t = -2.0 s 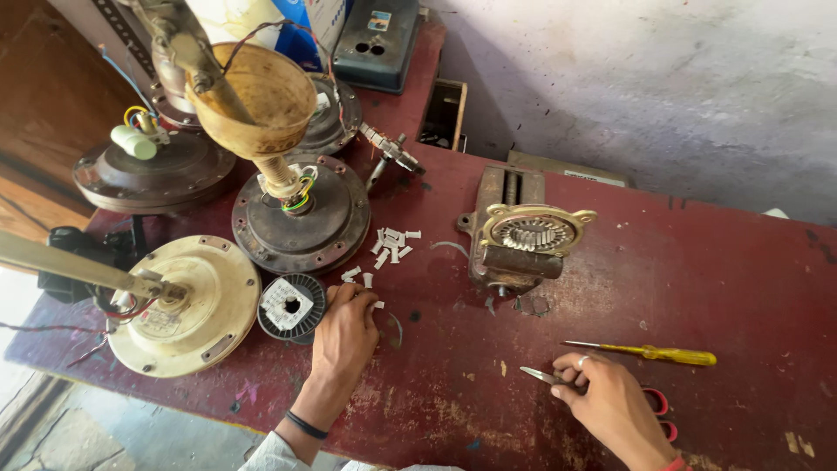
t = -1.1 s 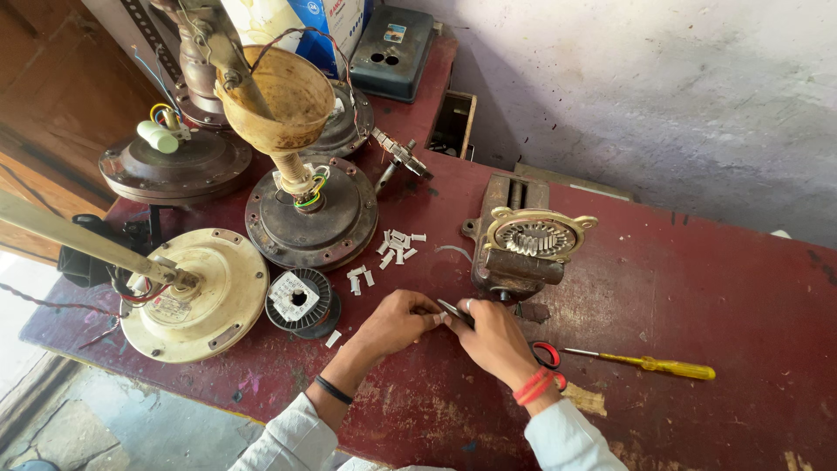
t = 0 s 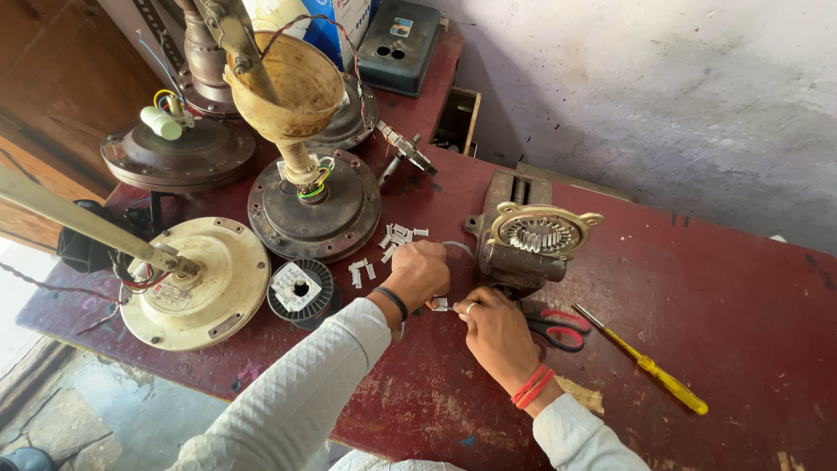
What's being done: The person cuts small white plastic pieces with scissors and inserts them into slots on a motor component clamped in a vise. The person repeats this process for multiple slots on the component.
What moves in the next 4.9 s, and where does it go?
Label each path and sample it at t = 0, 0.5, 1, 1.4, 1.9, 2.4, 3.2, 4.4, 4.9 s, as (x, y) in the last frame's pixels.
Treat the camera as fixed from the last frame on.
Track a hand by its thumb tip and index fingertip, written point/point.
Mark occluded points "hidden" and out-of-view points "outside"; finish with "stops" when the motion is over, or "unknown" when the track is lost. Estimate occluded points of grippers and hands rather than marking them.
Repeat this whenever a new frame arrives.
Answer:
scissors with red and black handles: (536, 323) (533, 323) (535, 324) (539, 328) (541, 332) (539, 319) (546, 354) (534, 347) (535, 344)
left hand: (436, 283)/(431, 275) (444, 295)/(427, 283) (450, 294)/(434, 277) (450, 291)/(438, 272) (453, 293)/(438, 274) (449, 288)/(440, 273) (444, 297)/(437, 284) (440, 310)/(425, 286) (443, 314)/(423, 281)

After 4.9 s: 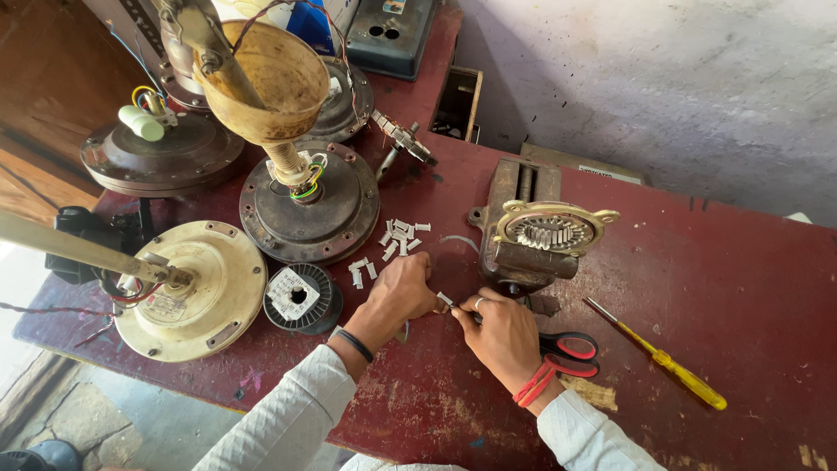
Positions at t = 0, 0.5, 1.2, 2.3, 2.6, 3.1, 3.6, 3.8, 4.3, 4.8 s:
scissors with red and black handles: (541, 343) (539, 343) (530, 358) (525, 357) (523, 357) (522, 356) (538, 332) stops
small white plastic piece: (445, 300) (445, 299) (445, 302) (438, 303) (435, 301) (437, 305) (433, 314) (438, 318) (437, 318) hidden
left hand: (445, 313)/(424, 279) (443, 310)/(424, 274) (441, 308)/(421, 276) (438, 310)/(420, 284) (434, 315)/(420, 291) (421, 305)/(431, 292) (417, 318)/(436, 290) (412, 345)/(440, 287) (416, 350)/(422, 278) (414, 353)/(425, 280)
right hand: (456, 312)/(466, 313) (456, 309)/(465, 310) (458, 304)/(468, 309) (459, 306)/(468, 310) (461, 304)/(470, 308) (462, 307)/(467, 313) (466, 324)/(465, 317) (465, 326)/(461, 317) (468, 328)/(459, 318) (473, 334)/(465, 325)

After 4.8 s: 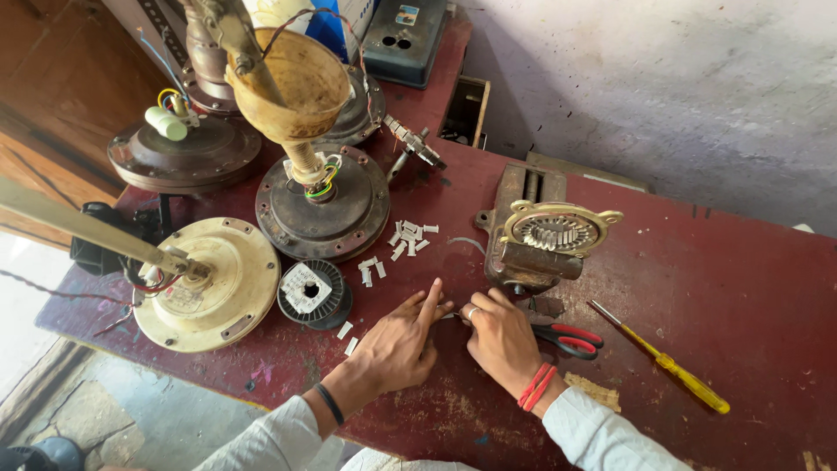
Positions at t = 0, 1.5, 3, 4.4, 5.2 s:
scissors with red and black handles: (540, 331) (535, 325) (544, 361) (527, 375) (520, 372)
left hand: (422, 348)/(434, 277) (433, 339)/(425, 284) (437, 309)/(436, 289) (444, 295)/(437, 287) (429, 301)/(425, 287)
right hand: (479, 330)/(472, 322) (479, 330)/(468, 318) (473, 326)/(474, 319) (458, 319)/(464, 323) (454, 319)/(459, 321)

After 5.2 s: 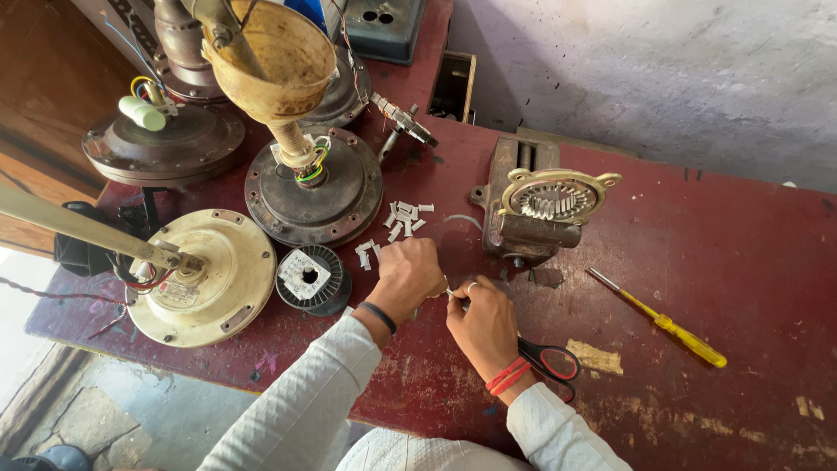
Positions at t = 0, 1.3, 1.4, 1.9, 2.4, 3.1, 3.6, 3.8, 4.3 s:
scissors with red and black handles: (522, 347) (513, 283) (514, 285) (522, 298) (634, 362) (607, 361) stops
small white plastic piece: (447, 288) (438, 289) (439, 288) (439, 286) (436, 290) (475, 301) (481, 304) (495, 298) (509, 291)
left hand: (429, 283)/(423, 270) (433, 295)/(435, 281) (432, 295)/(434, 281) (436, 297)/(433, 282) (441, 300)/(430, 287) (476, 313)/(468, 304) (482, 320)/(475, 307) (500, 273)/(480, 276) (478, 210)/(482, 208)
right hand: (454, 299)/(460, 301) (465, 301)/(452, 286) (466, 302)/(452, 289) (468, 306)/(458, 296) (565, 331)/(558, 323) (475, 316)/(485, 294) (486, 313)/(490, 301) (498, 302)/(506, 302) (510, 301)/(519, 289)

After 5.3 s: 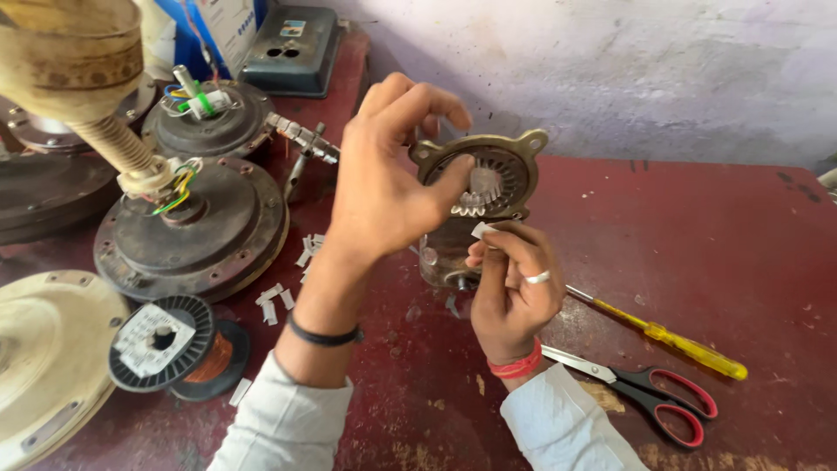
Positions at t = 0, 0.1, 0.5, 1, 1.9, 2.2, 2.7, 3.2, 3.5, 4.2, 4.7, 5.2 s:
small white plastic piece: (481, 230) (480, 231) (486, 224) (496, 232) (502, 231) (498, 228) (494, 240) (493, 226) (521, 201) (496, 215) (492, 215) (488, 210)
left hand: (464, 165)/(464, 127) (467, 174)/(468, 152) (476, 236)/(491, 208) (483, 234)/(498, 212) (480, 204)/(476, 191) (449, 134)/(439, 133) (483, 156)/(486, 169) (492, 190)/(498, 179) (489, 195)/(495, 183) (478, 227)/(489, 196) (483, 221)/(495, 189) (481, 214)/(493, 189)
right hand: (494, 239)/(489, 230) (491, 240)/(487, 227) (487, 242)/(496, 227) (497, 251)/(509, 238) (502, 240)/(513, 232) (501, 242)/(510, 231) (493, 257)/(505, 244) (493, 235)/(507, 223) (514, 212)/(529, 203) (496, 220)/(507, 216) (490, 223)/(500, 215) (486, 220)/(495, 216)

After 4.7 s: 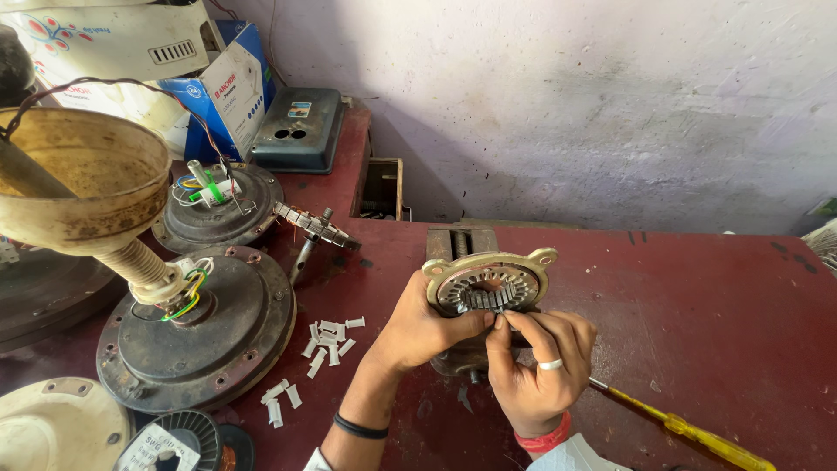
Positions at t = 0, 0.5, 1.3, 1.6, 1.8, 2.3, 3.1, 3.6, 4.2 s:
right hand: (499, 317)/(509, 312) (495, 316)/(504, 316) (486, 319)/(509, 307) (504, 323)/(523, 317) (503, 320)/(517, 317) (504, 321)/(518, 314) (507, 320)/(531, 321) (507, 321)/(530, 321) (499, 321)/(514, 311)

